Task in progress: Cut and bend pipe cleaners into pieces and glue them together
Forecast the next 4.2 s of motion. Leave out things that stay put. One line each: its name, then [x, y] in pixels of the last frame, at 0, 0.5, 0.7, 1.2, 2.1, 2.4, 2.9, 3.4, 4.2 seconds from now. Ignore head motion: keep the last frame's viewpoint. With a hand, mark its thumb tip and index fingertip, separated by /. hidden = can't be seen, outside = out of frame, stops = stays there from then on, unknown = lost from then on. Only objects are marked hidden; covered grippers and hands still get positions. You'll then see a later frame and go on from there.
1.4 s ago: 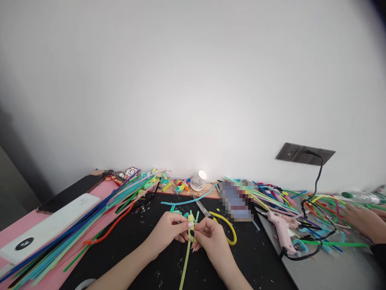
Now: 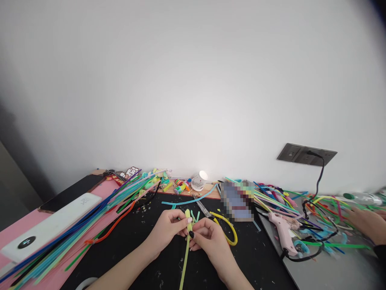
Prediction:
light yellow-green pipe cleaner: [188, 242] [194, 243] [199, 245] [212, 220] [220, 228] [220, 229] [220, 233] [217, 233] [215, 235]
left hand: [193, 219]/[188, 229] [194, 220]/[190, 226] [194, 221]/[195, 219] [189, 213]/[186, 220] [189, 213]/[192, 218] [189, 213]/[192, 221] [189, 213]/[191, 221] [195, 222]/[197, 228] [194, 218]/[192, 228]
right hand: [190, 232]/[195, 231] [195, 229]/[200, 226] [197, 233]/[200, 228] [196, 230]/[196, 221] [201, 222]/[198, 221] [198, 224]/[195, 223] [197, 224]/[199, 227] [195, 225]/[199, 230] [195, 225]/[198, 233]

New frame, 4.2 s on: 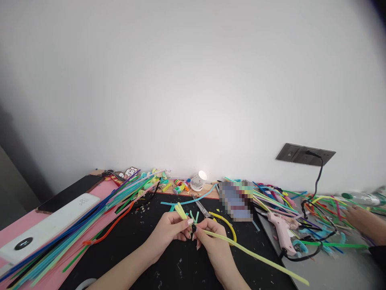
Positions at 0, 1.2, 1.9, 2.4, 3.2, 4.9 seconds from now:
light yellow-green pipe cleaner: [214, 235] [195, 233] [202, 229] [204, 224] [197, 231] [194, 238]
left hand: [193, 218]/[191, 228] [192, 267]/[187, 272] [194, 244]/[187, 246] [192, 231]/[192, 237] [197, 239]/[194, 240] [197, 248]/[189, 255]
right hand: [194, 226]/[197, 233] [192, 235]/[197, 255] [205, 220]/[210, 235] [209, 216]/[212, 233] [199, 224]/[205, 239] unknown

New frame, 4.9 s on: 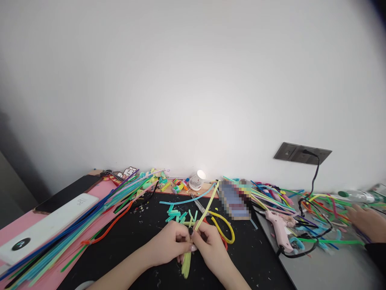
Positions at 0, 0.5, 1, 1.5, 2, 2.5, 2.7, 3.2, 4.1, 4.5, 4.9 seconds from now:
light yellow-green pipe cleaner: [192, 237] [196, 225] [191, 221] [190, 220] [191, 220] [191, 219] [189, 219] [194, 220] [191, 221] [191, 220] [195, 218]
left hand: [196, 246]/[187, 254] [188, 215]/[183, 227] [180, 207]/[181, 205] [181, 208]/[182, 206] [182, 209]/[181, 210] [182, 208]/[181, 208] [184, 210]/[183, 210] [185, 212]/[185, 215] [185, 213]/[185, 211] [189, 218]/[191, 218] [189, 219]/[189, 218]

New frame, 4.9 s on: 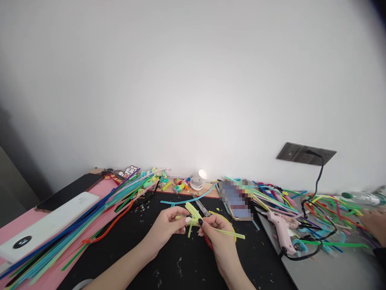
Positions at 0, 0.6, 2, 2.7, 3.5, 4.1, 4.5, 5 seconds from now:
light yellow-green pipe cleaner: [196, 217] [190, 223] [183, 212] [187, 224] [186, 262] [191, 222] [190, 226] [193, 221]
left hand: [191, 219]/[191, 218] [193, 221]/[195, 225] [187, 213]/[188, 213] [193, 238]/[194, 232] outside/[188, 288] [192, 229]/[192, 236] [193, 228]/[194, 247] [187, 219]/[186, 212]
right hand: [202, 220]/[204, 224] [195, 226]/[198, 230] [194, 226]/[193, 237] [200, 222]/[205, 241] [188, 246]/[195, 262] [201, 222]/[205, 234] [195, 226]/[199, 237] [199, 223]/[203, 234]

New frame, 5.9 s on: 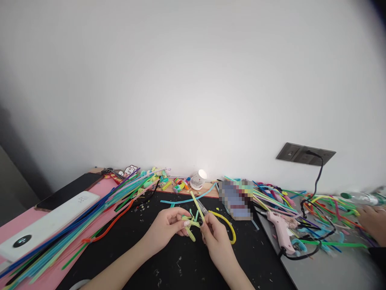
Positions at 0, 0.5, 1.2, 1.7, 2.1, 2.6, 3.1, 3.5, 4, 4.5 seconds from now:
left hand: [190, 221]/[191, 219] [189, 217]/[190, 217] [188, 224]/[190, 221] [185, 222]/[189, 226] [188, 224]/[188, 221] [185, 223]/[187, 227] [183, 221]/[188, 227] [185, 220]/[186, 224] [192, 222]/[193, 220] [191, 216]/[193, 225]
right hand: [201, 221]/[206, 232] [203, 220]/[207, 232] [199, 221]/[198, 231] [199, 221]/[200, 232] [200, 220]/[200, 231] [200, 221]/[201, 232] [199, 222]/[200, 232] [202, 219]/[202, 229] [193, 224]/[196, 231] [192, 224]/[198, 231]

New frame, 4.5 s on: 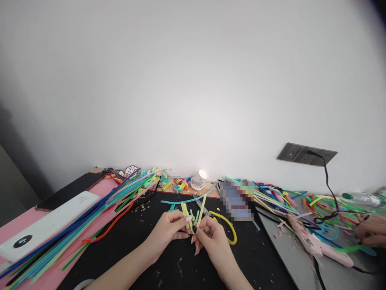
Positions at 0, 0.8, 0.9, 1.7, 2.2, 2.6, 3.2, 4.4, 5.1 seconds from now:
light yellow-green pipe cleaner: [189, 221] [190, 221] [190, 222] [196, 231] [201, 230] [199, 225] [197, 226] [196, 223] [197, 221]
left hand: [192, 217]/[194, 225] [193, 222]/[192, 232] [192, 220]/[193, 229] [197, 248]/[198, 249] [195, 234]/[194, 239] [194, 233]/[188, 243] [192, 231]/[188, 248] [192, 225]/[191, 226] [192, 224]/[186, 237]
right hand: [193, 225]/[199, 231] [191, 229]/[197, 233] [192, 228]/[198, 234] [201, 223]/[205, 235] [205, 220]/[208, 234] [203, 219]/[204, 240] [201, 221]/[201, 240] [202, 221]/[201, 239] [203, 219]/[200, 239]

